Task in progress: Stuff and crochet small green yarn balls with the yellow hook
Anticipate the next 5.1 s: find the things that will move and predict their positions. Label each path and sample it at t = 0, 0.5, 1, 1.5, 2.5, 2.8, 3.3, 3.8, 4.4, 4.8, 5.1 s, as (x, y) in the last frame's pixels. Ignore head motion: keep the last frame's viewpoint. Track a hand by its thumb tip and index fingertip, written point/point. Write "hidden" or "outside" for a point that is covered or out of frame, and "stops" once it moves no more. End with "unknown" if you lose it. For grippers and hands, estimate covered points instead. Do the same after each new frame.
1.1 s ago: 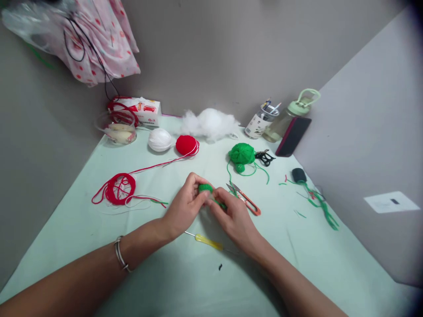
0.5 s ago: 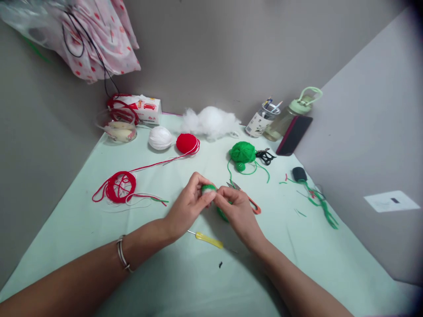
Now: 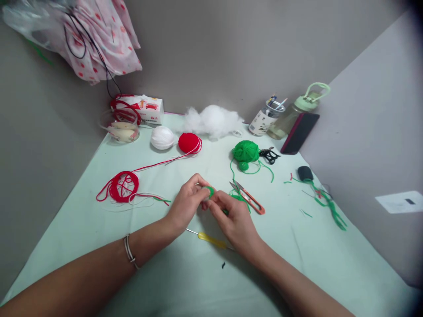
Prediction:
left hand: (213, 191)/(208, 191) (218, 189)/(211, 188) (217, 190)/(211, 190) (212, 191)/(207, 189) (211, 185)/(204, 184) (213, 187)/(207, 183) (220, 191)/(212, 188) (214, 195)/(207, 190) (222, 192)/(211, 190) (215, 195)/(209, 194) (220, 190)/(212, 192)
right hand: (208, 202)/(207, 213) (212, 195)/(216, 208) (212, 191)/(220, 208) (208, 204)/(210, 213) (214, 198)/(214, 206) (224, 183)/(227, 192) (218, 188)/(223, 201) (215, 201)/(215, 208) (218, 193)/(219, 206) (212, 205)/(217, 212) (215, 195)/(221, 207)

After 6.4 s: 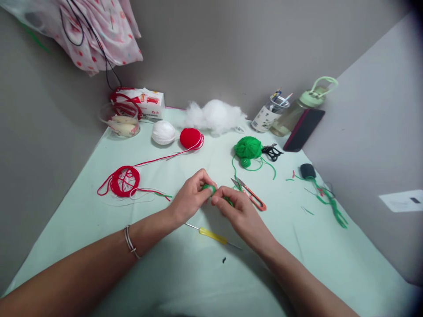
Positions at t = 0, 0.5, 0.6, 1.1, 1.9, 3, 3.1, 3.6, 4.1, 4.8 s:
small green crocheted ball: (209, 189) (213, 188) (213, 187) (210, 185) (201, 172) (208, 178) (209, 179) (210, 179) (207, 182) (210, 180)
yellow crochet hook: (213, 236) (213, 236) (213, 236) (213, 236) (205, 238) (240, 211) (241, 210) (244, 206) (229, 229) (236, 218)
left hand: (216, 190)/(212, 187) (220, 188)/(216, 187) (220, 187)/(215, 186) (216, 189)/(211, 181) (207, 173)/(200, 167) (214, 182)/(212, 175) (214, 182)/(212, 175) (215, 181)/(212, 175) (212, 185)/(210, 179) (214, 184)/(216, 176)
right hand: (211, 193)/(217, 207) (215, 188)/(227, 204) (217, 189)/(226, 204) (212, 197)/(217, 208) (207, 235)/(202, 241) (219, 189)/(209, 191) (219, 189)/(210, 191) (222, 186)/(218, 192) (213, 197)/(207, 199) (218, 192)/(208, 195)

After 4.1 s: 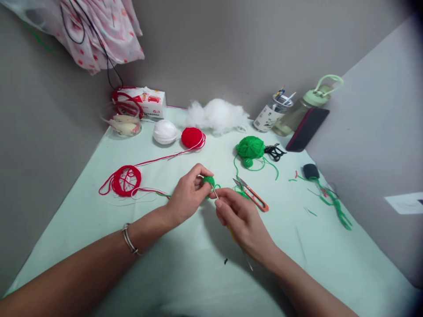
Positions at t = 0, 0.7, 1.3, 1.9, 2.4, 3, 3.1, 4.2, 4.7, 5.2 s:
small green crocheted ball: (208, 182) (211, 180) (212, 181) (211, 185) (211, 186) (211, 180) (209, 179) (213, 180) (217, 187) (212, 187)
yellow crochet hook: (231, 230) (238, 219) (245, 210) (248, 211) (249, 209) (242, 214) (245, 223) (215, 248) stops
left hand: (214, 185)/(211, 179) (216, 184)/(218, 176) (216, 183)/(218, 176) (216, 187)/(212, 182) (214, 187)/(214, 185) (213, 184)/(216, 180) (210, 181)/(214, 175) (219, 182)/(214, 176) (224, 187)/(215, 182) (217, 191)/(214, 183)
right hand: (214, 197)/(209, 199) (219, 192)/(209, 195) (223, 191)/(217, 197) (223, 193)/(219, 198) (224, 190)/(220, 196) (219, 192)/(216, 200) (217, 205)/(210, 216) (230, 181)/(232, 185) (222, 189)/(222, 200) (217, 198)/(220, 209)

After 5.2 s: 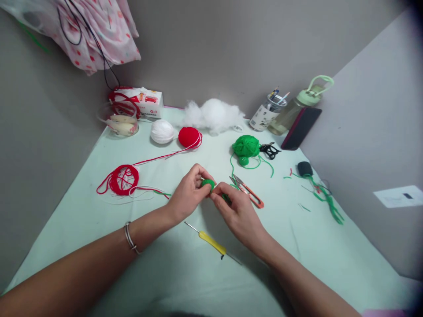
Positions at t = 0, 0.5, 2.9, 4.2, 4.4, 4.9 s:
small green crocheted ball: (208, 185) (207, 190) (193, 172) (214, 185) stops
yellow crochet hook: (212, 243) (212, 243) (212, 243) (258, 172) (257, 173) (258, 176)
left hand: (212, 188)/(210, 180) (209, 192)/(211, 188) (199, 171)/(201, 171) (221, 187)/(219, 184) stops

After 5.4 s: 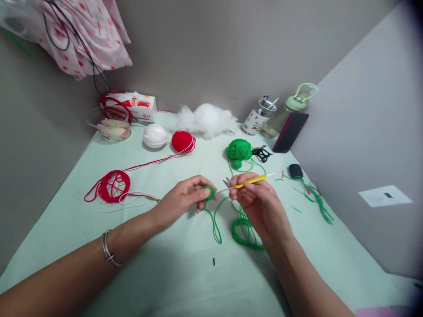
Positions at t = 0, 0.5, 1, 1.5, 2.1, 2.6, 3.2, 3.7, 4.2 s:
yellow crochet hook: (251, 181) (250, 181) (249, 182) (251, 186) (261, 183) (252, 183) stops
right hand: (243, 182)/(240, 184) (242, 183)/(240, 184) (241, 184)/(239, 185) (241, 191)/(240, 190) (246, 188)/(247, 189) (243, 183)/(242, 187) (243, 185)/(241, 188) stops

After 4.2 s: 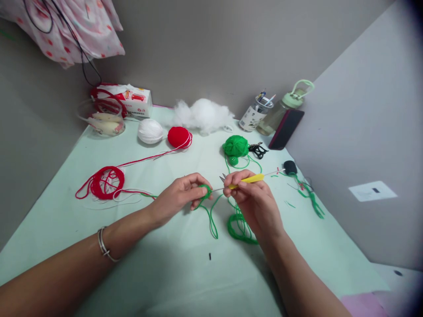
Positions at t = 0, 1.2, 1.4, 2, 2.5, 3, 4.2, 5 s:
small green crocheted ball: (205, 191) (259, 199) (258, 237) outside outside outside outside outside
yellow crochet hook: (247, 180) (297, 200) (302, 241) hidden outside outside outside outside
left hand: (212, 190)/(209, 192) (214, 172)/(212, 186) unknown
right hand: (237, 182)/(236, 186) (269, 192)/(262, 184) (271, 231)/(263, 218) unknown

